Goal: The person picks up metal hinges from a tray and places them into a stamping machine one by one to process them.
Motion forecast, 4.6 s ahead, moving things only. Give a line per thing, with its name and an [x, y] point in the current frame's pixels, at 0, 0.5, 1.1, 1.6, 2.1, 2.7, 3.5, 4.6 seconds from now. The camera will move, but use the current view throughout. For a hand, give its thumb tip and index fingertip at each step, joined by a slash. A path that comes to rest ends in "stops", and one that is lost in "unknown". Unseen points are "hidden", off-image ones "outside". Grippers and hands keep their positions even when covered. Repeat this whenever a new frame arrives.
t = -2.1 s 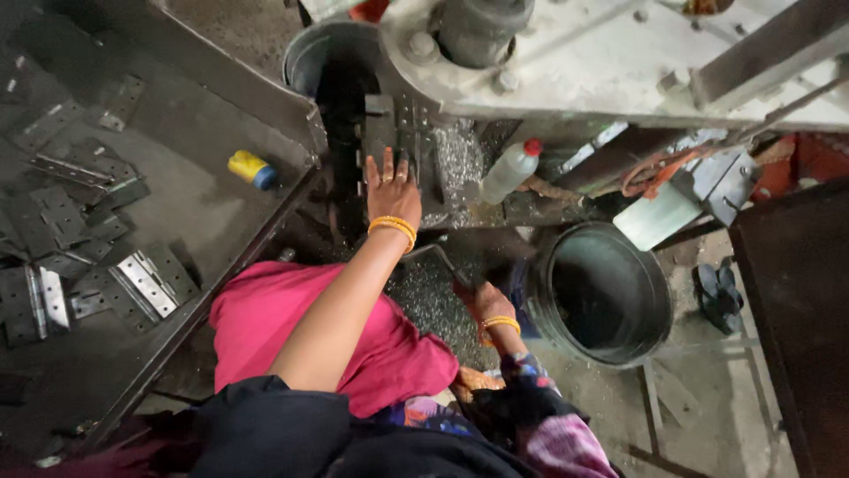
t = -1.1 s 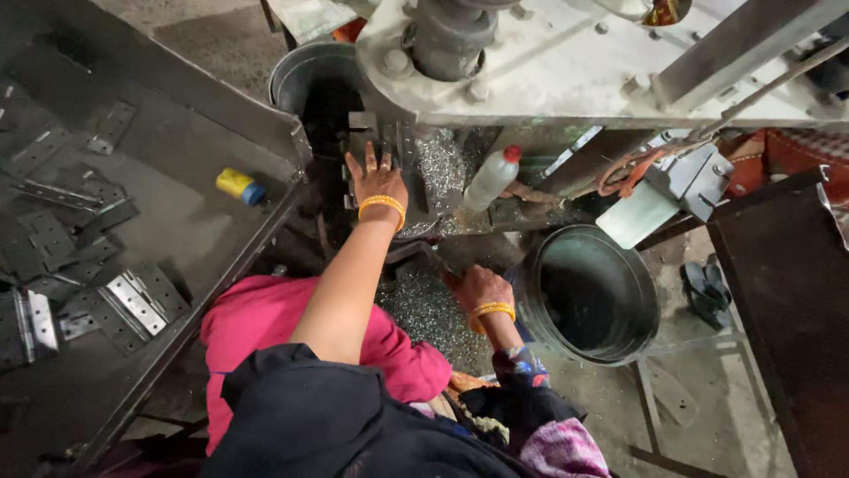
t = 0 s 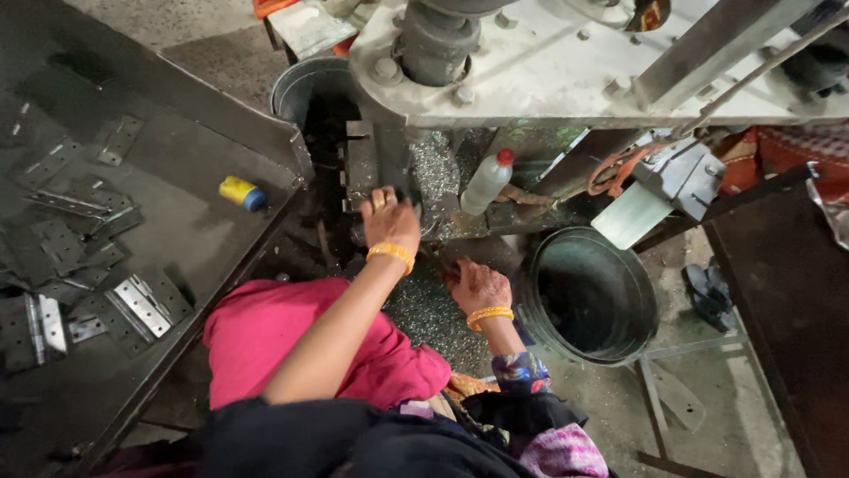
steel hinge: [393, 194] [372, 174] [376, 173] [377, 163] hidden hidden hidden hidden
steel hinge: [143, 308] [143, 308] [143, 308] [143, 308] [143, 308] [149, 301] [159, 316] [371, 155]
left hand: [415, 209]/[404, 208] [387, 195]/[381, 173] [392, 201]/[393, 184] [391, 195]/[393, 177] [381, 210]/[380, 191] [179, 291]/[160, 262] [147, 312]/[143, 285] [381, 186]/[382, 169]
right hand: [445, 277]/[460, 263] [443, 298]/[465, 301] [448, 299]/[468, 302] [445, 290]/[463, 293] [456, 298]/[467, 297] [454, 276]/[472, 262] [454, 283]/[473, 276] [453, 284]/[466, 273]

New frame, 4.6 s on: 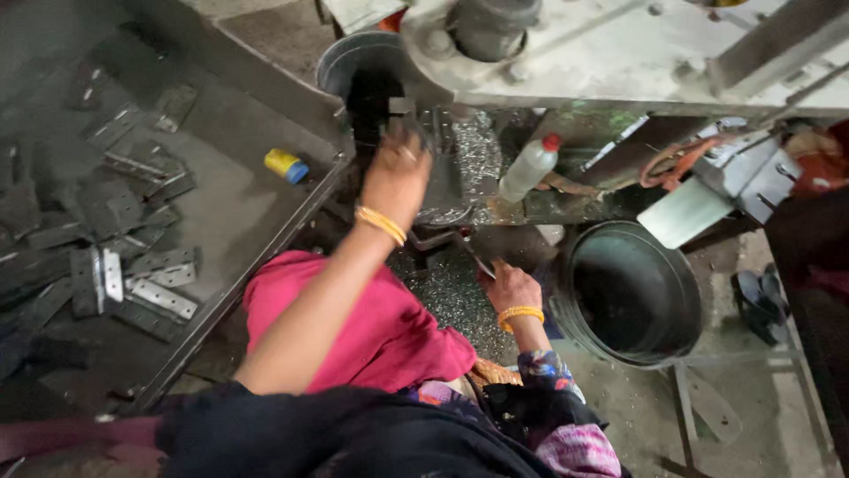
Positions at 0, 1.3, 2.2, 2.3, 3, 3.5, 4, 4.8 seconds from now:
steel hinge: [409, 135] [422, 168] [420, 161] [420, 165] [416, 155] [416, 153] [424, 153] [421, 184]
left hand: [416, 168]/[417, 152] [431, 191]/[428, 173] [428, 191]/[431, 173] [427, 194]/[429, 176] [425, 181]/[428, 165] [424, 178]/[426, 162] [429, 182]/[429, 160] [440, 204]/[428, 174]
right hand: [480, 273]/[495, 262] [477, 285]/[495, 293] [481, 273]/[492, 272] [479, 276]/[494, 277] [469, 275]/[488, 282] [477, 284]/[492, 285] [475, 281]/[494, 281] [473, 267]/[491, 258]

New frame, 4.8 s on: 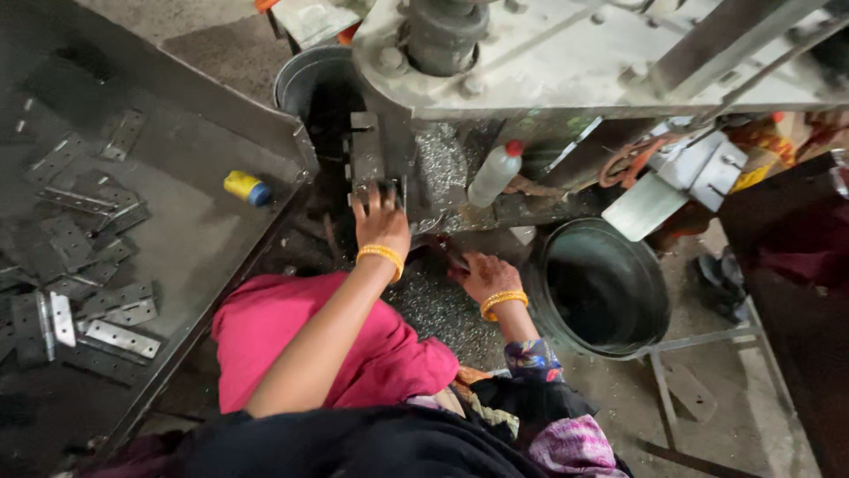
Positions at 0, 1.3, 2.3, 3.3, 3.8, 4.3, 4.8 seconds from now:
bent metal lever handle: [448, 254] [442, 274] [451, 262] [461, 262] [461, 262] [454, 263] [451, 256]
steel hinge: [387, 194] [378, 159] hidden hidden hidden hidden hidden
steel hinge: [122, 304] [122, 304] hidden [114, 295] [214, 109] [296, 120] [405, 193]
left hand: [408, 212]/[393, 182] [391, 183]/[392, 167] [280, 256]/[282, 248] [139, 286]/[131, 265] [269, 143]/[276, 125] [314, 152]/[317, 136] [414, 229]/[414, 210]
right hand: [447, 272]/[464, 261] [457, 296]/[474, 301] [453, 273]/[472, 265] [459, 273]/[478, 261] [461, 272]/[482, 260] [457, 275]/[476, 265] [455, 270]/[469, 258]

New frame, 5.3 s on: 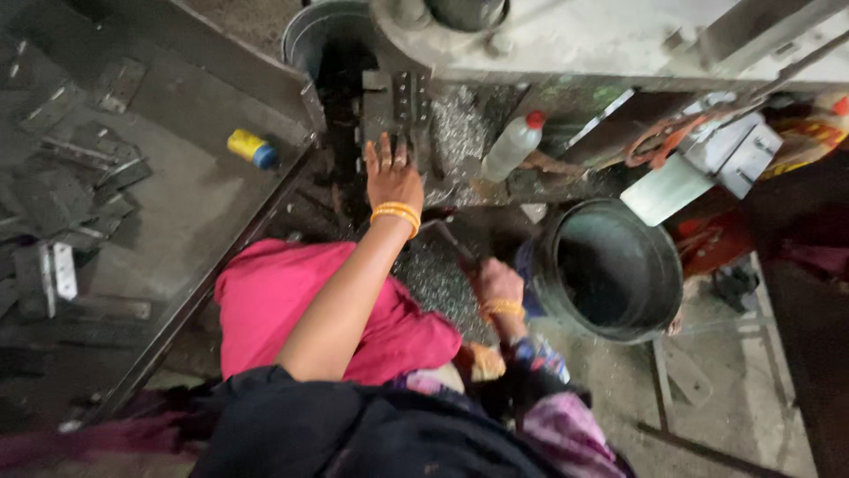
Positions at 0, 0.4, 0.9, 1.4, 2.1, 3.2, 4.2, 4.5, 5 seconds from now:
steel hinge: [398, 143] [395, 149] [393, 148] [390, 137] [386, 128] [393, 128] [397, 150] [388, 142] [390, 130]
left hand: [417, 178]/[403, 157] [407, 168]/[402, 143] [406, 170]/[404, 143] [408, 160]/[407, 139] [400, 153]/[397, 128] [404, 152]/[406, 133] [410, 174]/[405, 159] [412, 162]/[407, 146] [401, 167]/[403, 152]
right hand: [467, 261]/[481, 266] [465, 269]/[482, 269] [460, 267]/[477, 275] [459, 272]/[481, 277] [454, 272]/[477, 280] [458, 263]/[479, 269] [465, 252]/[482, 247] [457, 271]/[483, 277] [458, 264]/[480, 268]

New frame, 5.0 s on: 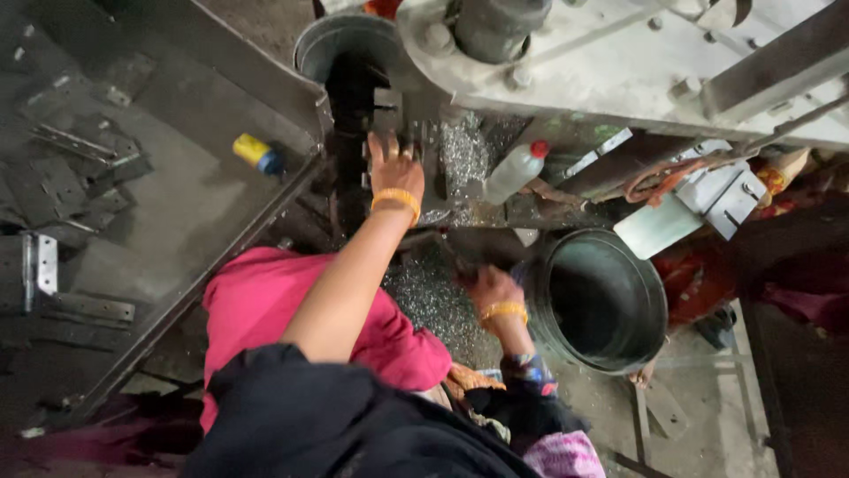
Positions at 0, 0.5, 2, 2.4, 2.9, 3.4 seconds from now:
bent metal lever handle: [451, 254] [453, 250] [482, 240] [498, 272] [498, 272] [453, 254]
steel hinge: [88, 320] [88, 320] [124, 308] [208, 265] [420, 240] [417, 193]
left hand: [409, 178]/[411, 163] [413, 163]/[414, 145] [130, 308]/[137, 267] [201, 279]/[201, 256] [412, 234]/[413, 220] [421, 214]/[417, 183]
right hand: [458, 277]/[479, 282] [461, 274]/[480, 278] [468, 264]/[492, 248] [343, 291]/[348, 272] [433, 256]/[445, 265] [464, 274]/[480, 267]

